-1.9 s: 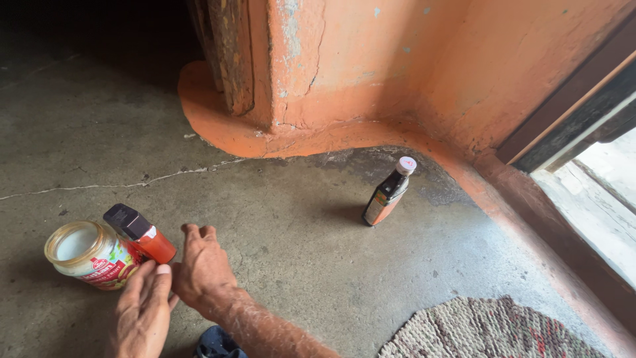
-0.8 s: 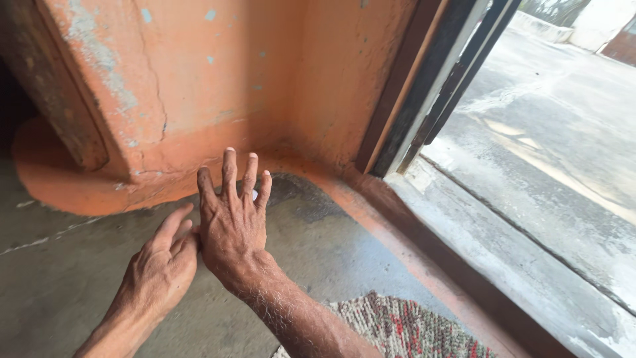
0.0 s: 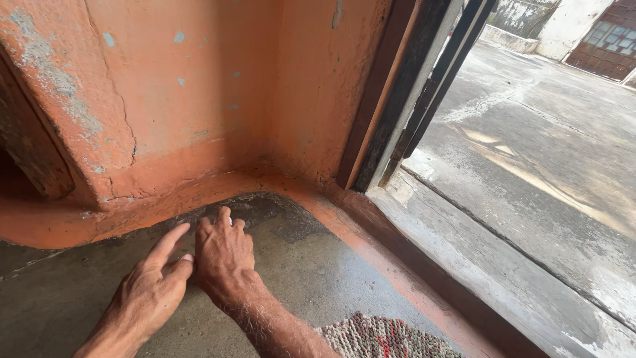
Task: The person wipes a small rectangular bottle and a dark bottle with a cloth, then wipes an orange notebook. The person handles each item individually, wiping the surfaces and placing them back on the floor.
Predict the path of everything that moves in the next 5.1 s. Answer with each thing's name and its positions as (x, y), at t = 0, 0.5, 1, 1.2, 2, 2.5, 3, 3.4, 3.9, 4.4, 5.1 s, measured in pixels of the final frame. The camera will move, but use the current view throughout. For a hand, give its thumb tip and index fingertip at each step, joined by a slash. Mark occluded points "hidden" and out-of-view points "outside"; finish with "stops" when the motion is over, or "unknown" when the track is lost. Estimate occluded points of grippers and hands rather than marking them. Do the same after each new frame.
dark bottle with white cap: (225, 239) (147, 296) outside outside outside outside outside outside outside outside outside
left hand: (191, 257)/(182, 228) (160, 310)/(146, 253) outside outside outside outside outside outside outside outside outside
right hand: (194, 266)/(210, 231) (157, 279)/(150, 252) outside outside outside outside outside outside outside outside outside

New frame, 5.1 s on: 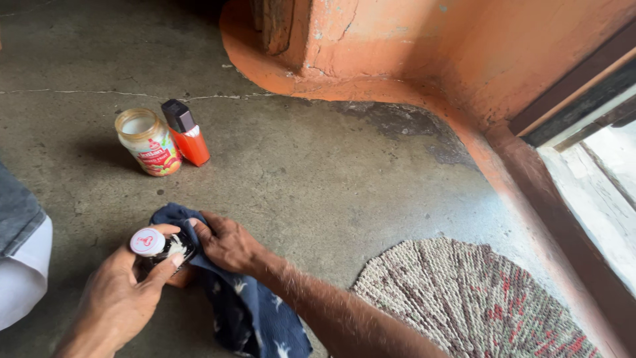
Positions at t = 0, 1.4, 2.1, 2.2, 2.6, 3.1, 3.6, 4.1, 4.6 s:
dark bottle with white cap: (167, 255) (163, 271) (154, 275) (155, 274) (150, 276) (152, 277) (157, 272) (154, 276) (166, 275)
navy blue patterned cloth: (237, 293) (238, 315) (213, 284) (204, 288) (213, 292) (200, 289) (211, 296) (208, 292) (231, 309)
left hand: (178, 260)/(170, 237) (185, 273)/(156, 262) (178, 285)/(156, 274) (178, 285)/(159, 269) (184, 272)/(164, 260) (185, 278)/(166, 269) (184, 282)/(170, 268) (177, 290)/(169, 271) (193, 279)/(168, 256)
right hand: (183, 216)/(183, 209) (183, 247)/(173, 236) (193, 227)/(178, 217) (187, 228)/(173, 218) (190, 238)/(181, 226) (184, 244)/(175, 226) (190, 249)/(182, 225) (191, 242)/(175, 223) (193, 256)/(184, 235)

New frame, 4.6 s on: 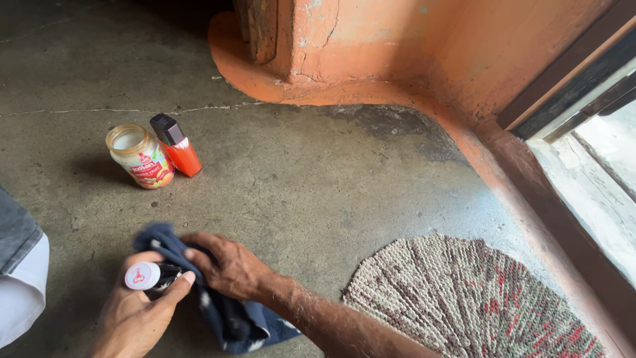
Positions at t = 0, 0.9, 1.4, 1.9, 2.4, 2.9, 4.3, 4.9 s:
dark bottle with white cap: (161, 279) (157, 268) (122, 282) (141, 272) (152, 270) (152, 270) (107, 246) (105, 226)
navy blue patterned cloth: (219, 306) (207, 279) (150, 253) (156, 223) (147, 226) (150, 237) (160, 291) (157, 290)
left hand: (187, 282)/(163, 261) (178, 280)/(138, 250) (177, 268)/(148, 245) (173, 259)/(152, 251) (177, 273)/(139, 252) (178, 271)/(145, 253) (109, 264)/(127, 245) (124, 242)/(136, 237)
right hand: (184, 258)/(175, 240) (182, 239)/(166, 216) (164, 256)/(147, 242) (181, 233)/(161, 216) (171, 236)/(149, 224) (156, 234)/(135, 221) (141, 248)/(139, 209) (153, 223)/(143, 196)

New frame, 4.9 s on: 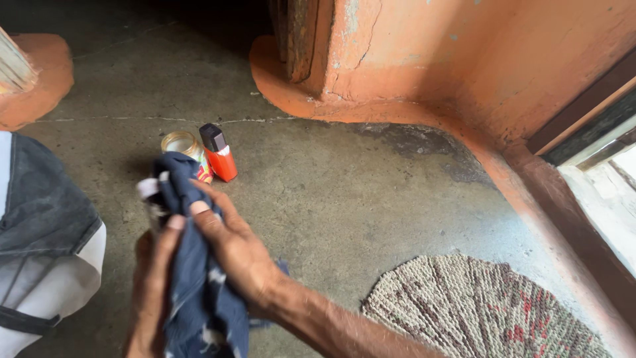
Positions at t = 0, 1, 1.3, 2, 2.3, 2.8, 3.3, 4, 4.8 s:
dark bottle with white cap: (156, 214) (141, 211) (162, 216) (150, 224) (144, 228) (141, 243) (124, 225) (179, 199) (214, 196)
navy blue patterned cloth: (197, 268) (189, 256) (197, 256) (155, 228) (183, 220) (189, 237) (193, 259) (213, 275) hidden
left hand: (171, 227)/(179, 226) (126, 225)/(163, 215) (140, 225)/(171, 221) (178, 223)/(190, 218) (175, 234)/(171, 220) (169, 240)/(129, 234) (148, 218)/(89, 210) (212, 200)/(154, 176) (229, 195)/(191, 176)
right hand: (199, 209)/(191, 188) (184, 201)/(190, 175) (189, 212)/(197, 181) (149, 242)/(155, 191) (186, 210)/(187, 183) (200, 247)/(198, 232) (209, 282)/(208, 261) (207, 238)/(214, 206) (223, 211)/(226, 189)

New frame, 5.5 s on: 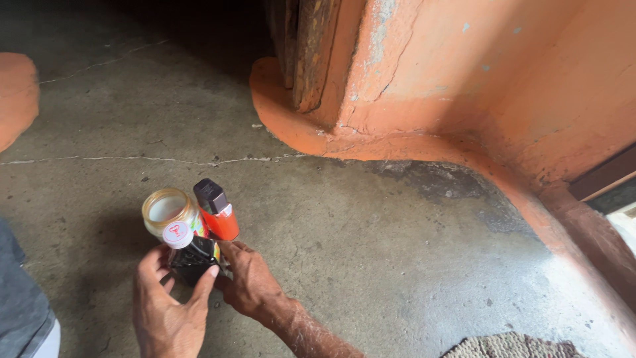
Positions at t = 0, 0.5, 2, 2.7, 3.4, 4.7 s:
dark bottle with white cap: (194, 257) (193, 251) (181, 236) (157, 213) (155, 203) (141, 220)
small rectangular red bottle with dark cap: (217, 210) (217, 210) (207, 206) (181, 187) (178, 177) (169, 200)
open jar with red label: (173, 217) (173, 217) (161, 206) (136, 184) (134, 175) (113, 206)
left hand: (215, 272)/(163, 247) (206, 275)/(138, 250) (188, 264)/(137, 211) (162, 247)/(116, 198) (169, 242)/(107, 196) outside
right hand: (215, 280)/(216, 246) (216, 275)/(253, 221) (195, 261)/(219, 199) (173, 242)/(196, 182) (176, 239)/(197, 178) outside

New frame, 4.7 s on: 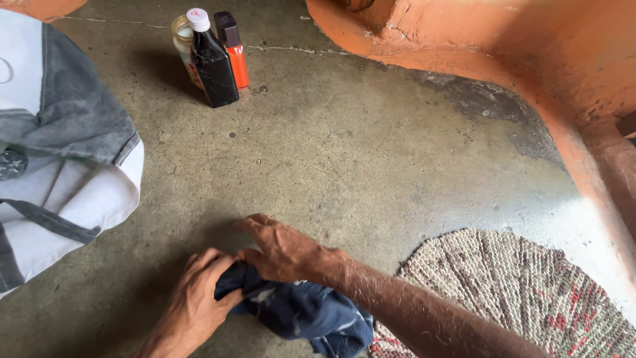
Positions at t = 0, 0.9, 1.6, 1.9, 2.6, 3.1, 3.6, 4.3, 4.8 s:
navy blue patterned cloth: (296, 310) (219, 345) (224, 306) stops
orange notebook: hidden outside outside outside outside outside outside outside (155, 282)
left hand: (245, 291)/(233, 254) (118, 269)/(152, 282) outside outside outside outside outside outside/(9, 305) (236, 320)/(186, 231)
right hand: (238, 255)/(234, 220) (149, 304)/(131, 285) outside outside outside outside outside (42, 344)/(49, 315) (185, 222)/(200, 214)

